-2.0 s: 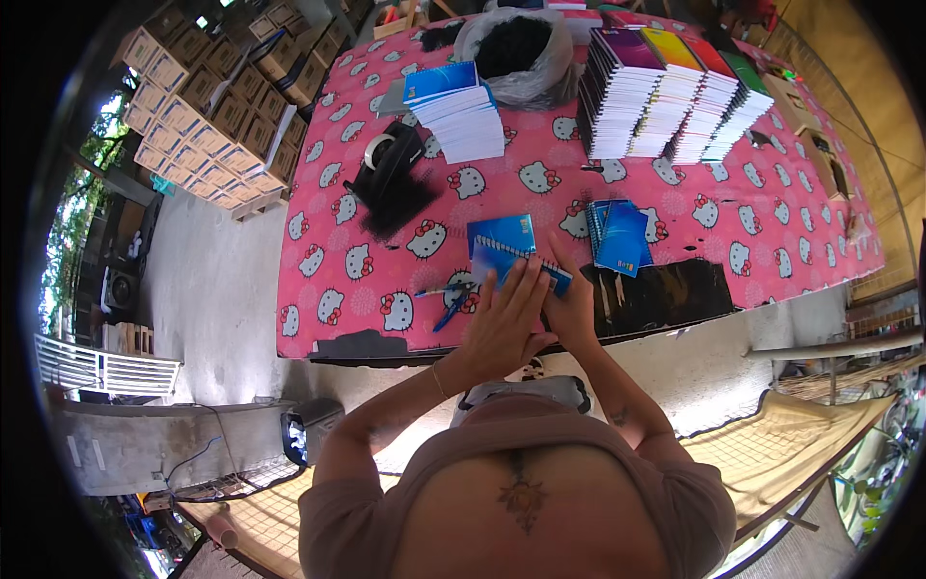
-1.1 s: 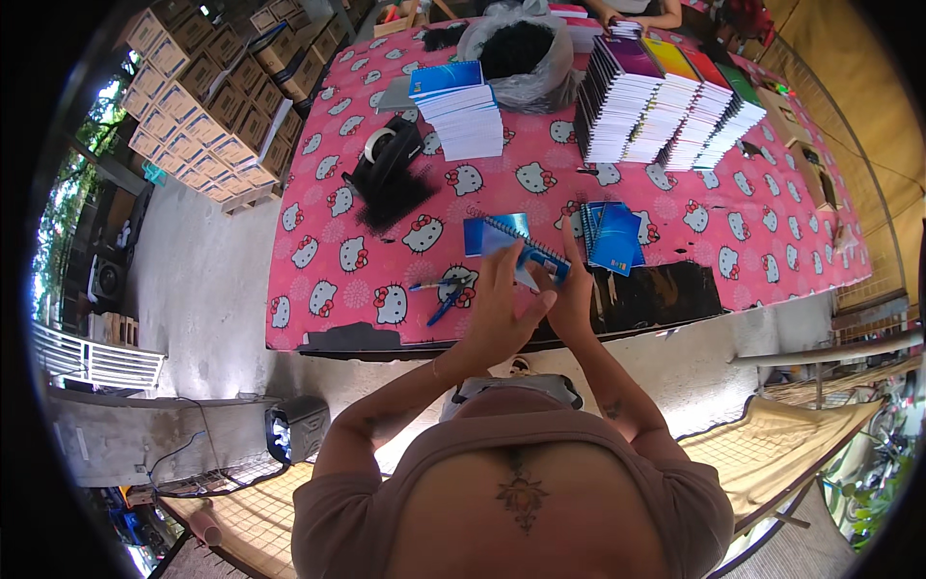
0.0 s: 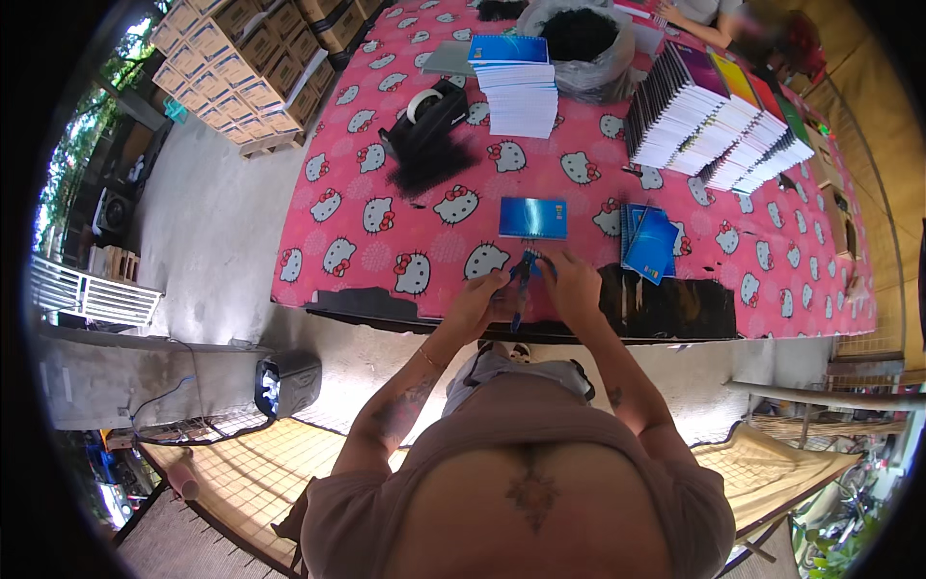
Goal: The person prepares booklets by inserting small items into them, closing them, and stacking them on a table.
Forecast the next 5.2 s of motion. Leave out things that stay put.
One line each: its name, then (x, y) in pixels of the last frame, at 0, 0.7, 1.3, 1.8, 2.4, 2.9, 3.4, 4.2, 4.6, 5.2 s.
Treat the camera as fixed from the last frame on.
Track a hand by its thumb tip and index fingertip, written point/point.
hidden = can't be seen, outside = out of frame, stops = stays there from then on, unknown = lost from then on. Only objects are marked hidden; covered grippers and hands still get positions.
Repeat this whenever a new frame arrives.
small blue notebook: (538, 269) (558, 262) (654, 234) stops
small blue notebook: (532, 217) (532, 217) (535, 229) (546, 292) (555, 273) (546, 271) (548, 268) (559, 272) (560, 269) (566, 268)
blue-handled pliers: (519, 285) (479, 262) (466, 260) stops
black spiral coil: hidden hidden hidden hidden (436, 155) (459, 246) (468, 247) (471, 241) hidden hidden
left hand: (504, 273)/(518, 279) (475, 273)/(480, 250) (529, 260)/(535, 237) (523, 304)/(535, 287) (451, 172)/(455, 156) (492, 253)/(496, 242) (500, 260)/(500, 248) (529, 264)/(523, 247) (541, 267)/(521, 214) (553, 238)/(541, 174)
right hand: (541, 263)/(546, 253) (569, 261)/(570, 245) (630, 250)/(646, 234) (546, 307)/(554, 274) (561, 278)/(570, 265) (549, 277)/(549, 266) (553, 274)/(553, 261) (566, 276)/(566, 263) stops

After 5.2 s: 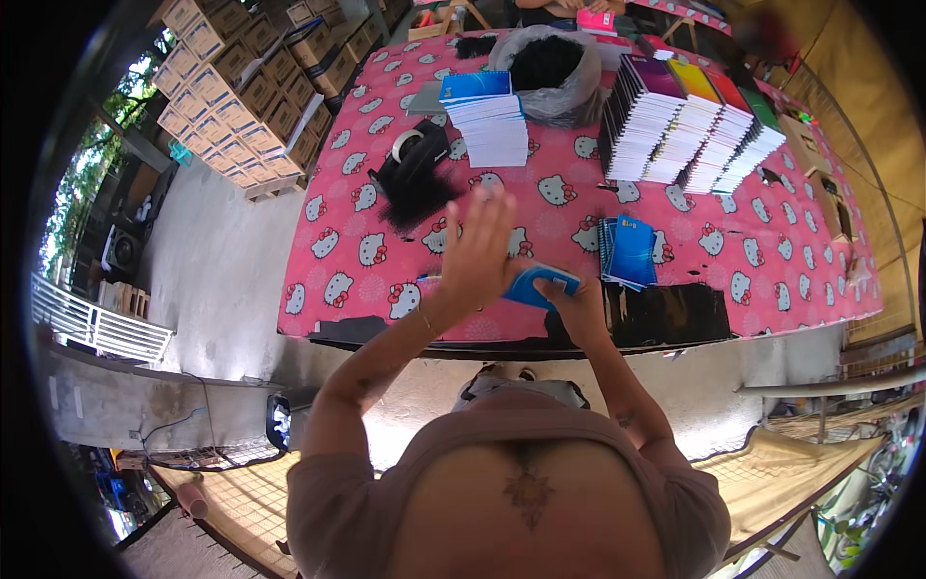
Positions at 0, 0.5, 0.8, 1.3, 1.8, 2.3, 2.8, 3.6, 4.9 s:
small blue notebook: (538, 285) (550, 277) (561, 271) (544, 257) (544, 276) (531, 272) (562, 268) (639, 254) (639, 254)
blue-handled pliers: (445, 285) (445, 285) (445, 285) (445, 285) (457, 278) (508, 289) (473, 288) stops
bundle of unbound blue booklets: (477, 93) (477, 93) (477, 93) (477, 93) (477, 93) (477, 93) (477, 93) (481, 96) (495, 194)
black spiral coil: hidden hidden (529, 245) (549, 246) hidden hidden hidden hidden hidden
left hand: (527, 260)/(507, 201) (560, 271)/(544, 207) (569, 289)/(560, 223) (548, 286)/(543, 250) (463, 293)/(460, 269) (493, 277)/(505, 283) (477, 292)/(481, 270) (455, 82)/(436, 73) (502, 184)/(531, 152)
right hand: (540, 287)/(540, 278) (544, 274)/(548, 250) (552, 278)/(569, 232) (537, 285)/(562, 229) (535, 274)/(532, 263) (530, 271)/(527, 258) (566, 250)/(569, 236) (567, 205)/(571, 176) (513, 199)/(523, 149)

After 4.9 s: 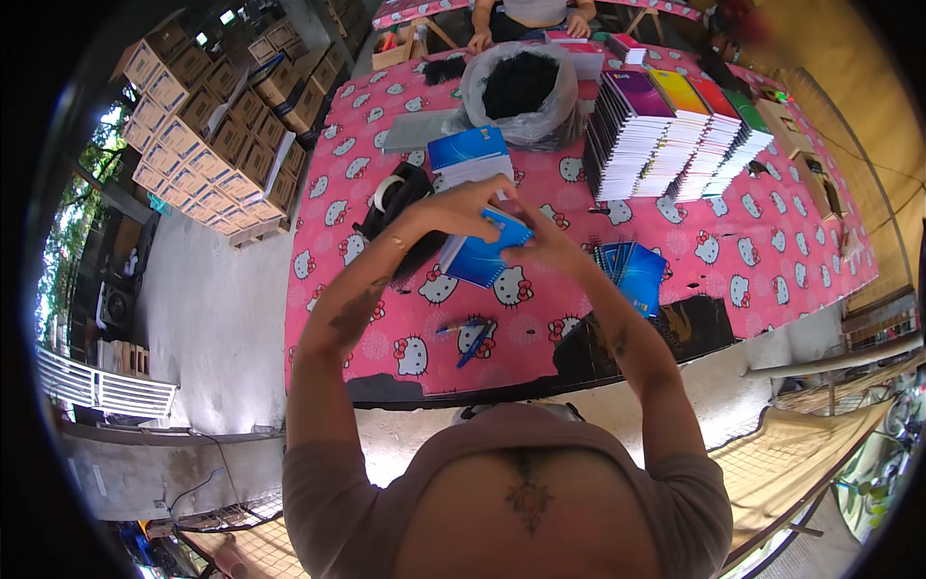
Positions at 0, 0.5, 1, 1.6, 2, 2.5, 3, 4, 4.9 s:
bundle of unbound blue booklets: (485, 246) (505, 246) (508, 260) stops
small blue notebook: hidden hidden (536, 315) (530, 312) (529, 310) (538, 327) (545, 336) (537, 331) (552, 317)
black spiral coil: hidden hidden hidden (415, 278) (447, 308) (452, 308) (436, 299) (456, 305) (532, 292)
left hand: (491, 233)/(515, 193) (500, 270)/(508, 253) (506, 300)/(505, 281) (451, 282)/(450, 271) (485, 319)/(485, 308) (492, 327)/(495, 309) (506, 332)/(502, 316) (503, 324)/(499, 287) (534, 331)/(518, 273)
right hand: (505, 248)/(506, 191) (537, 235)/(535, 245) (549, 319)/(549, 299) (541, 318)/(538, 302) (540, 317)/(536, 309) (553, 331)/(543, 313) (558, 340)/(549, 323) (554, 334)/(545, 315) (545, 327)/(537, 311)

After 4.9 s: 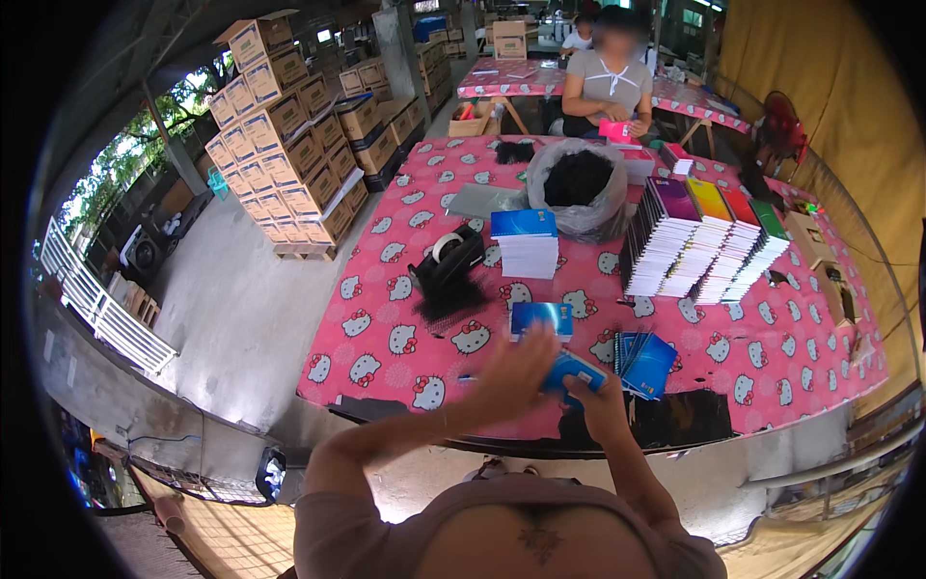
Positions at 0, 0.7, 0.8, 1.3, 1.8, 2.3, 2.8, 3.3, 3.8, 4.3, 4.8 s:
blue-handled pliers: (496, 385) (496, 385) (496, 385) (496, 385) (525, 398) (513, 385) (501, 380) stops
small blue notebook: (570, 376) (586, 365) (584, 344) (554, 388) (547, 389) (550, 390) (653, 359) stops
small blue notebook: hidden hidden hidden hidden hidden hidden hidden (550, 334) (560, 387) stops
black spiral coil: (557, 352) (584, 335) (588, 332) hidden hidden hidden hidden hidden hidden hidden hidden
black spiral coil: hidden hidden hidden hidden hidden hidden hidden hidden (457, 305) (479, 356) (471, 356)
left hand: (551, 387)/(549, 332) (593, 392)/(591, 326) (591, 407)/(588, 347) (534, 387)/(541, 369) (505, 392)/(514, 394) (510, 398)/(512, 386) (533, 347)/(539, 330) (528, 352)/(539, 339) (470, 318)/(469, 311) (512, 378)/(515, 370) (509, 367)/(506, 368)
right hand: (562, 383)/(557, 369) (570, 378)/(569, 364) (579, 370)/(579, 350) (561, 383)/(564, 370) (550, 385)/(552, 376) (559, 386)/(561, 374) (662, 349)/(675, 345) (587, 369)/(604, 342) (569, 392)/(574, 381) (563, 394)/(561, 382) (564, 394)/(561, 381)

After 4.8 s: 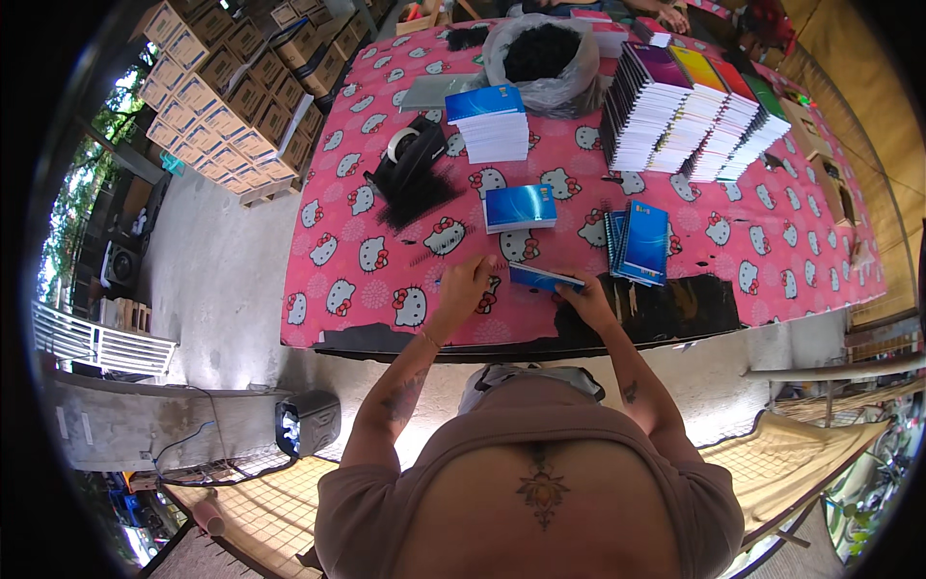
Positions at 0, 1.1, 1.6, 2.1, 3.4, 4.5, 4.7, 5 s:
blue-handled pliers: (470, 291) (470, 291) (470, 291) (470, 291) (470, 291) (500, 293) (492, 295) (470, 301)
small blue notebook: (546, 278) (558, 267) (566, 273) (564, 279) (547, 290) (539, 283) (554, 282) (654, 230)
black spiral coil: (449, 258) (463, 246) (510, 247) (555, 258) hidden hidden hidden hidden
left hand: (492, 263)/(489, 265) (531, 295)/(523, 246) (545, 286)/(530, 227) (555, 273)/(542, 214) (531, 292)/(537, 272) (504, 288)/(507, 282) (492, 298)/(491, 282) (508, 265)/(508, 243)
right hand: (557, 286)/(551, 272) (568, 272)/(564, 260) (567, 279)/(562, 265) (557, 285)/(561, 251) (555, 281)/(555, 264) (539, 277)/(542, 268) (560, 274)/(561, 260) (664, 221)/(663, 209)

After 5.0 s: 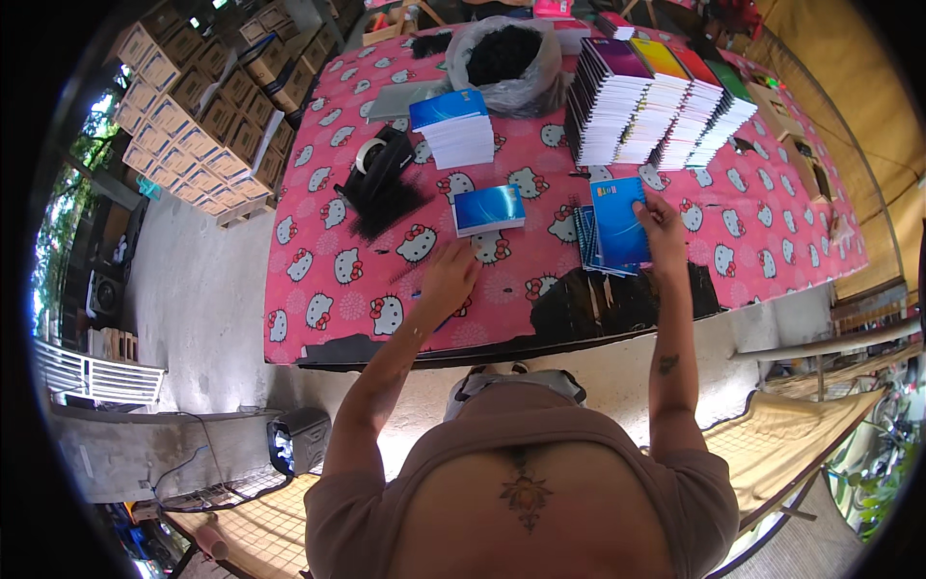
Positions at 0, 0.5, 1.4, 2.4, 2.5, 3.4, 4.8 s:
small blue notebook: hidden (509, 226) (520, 277) (529, 283) (528, 277) (540, 280) (553, 256)
black spiral coil: hidden hidden (436, 264) (456, 250) (456, 247) (505, 252) hidden
left hand: (479, 267)/(477, 246) (491, 241)/(499, 223) (475, 275)/(475, 267) (502, 285)/(488, 247) (498, 280)/(487, 242) (523, 287)/(504, 231) (564, 322)/(551, 268)
right hand: (630, 210)/(629, 199) (572, 244)/(569, 219) (528, 284)/(526, 273) (537, 282)/(537, 269) (537, 282)/(537, 269) (544, 276)/(548, 269) (551, 279)/(582, 232)

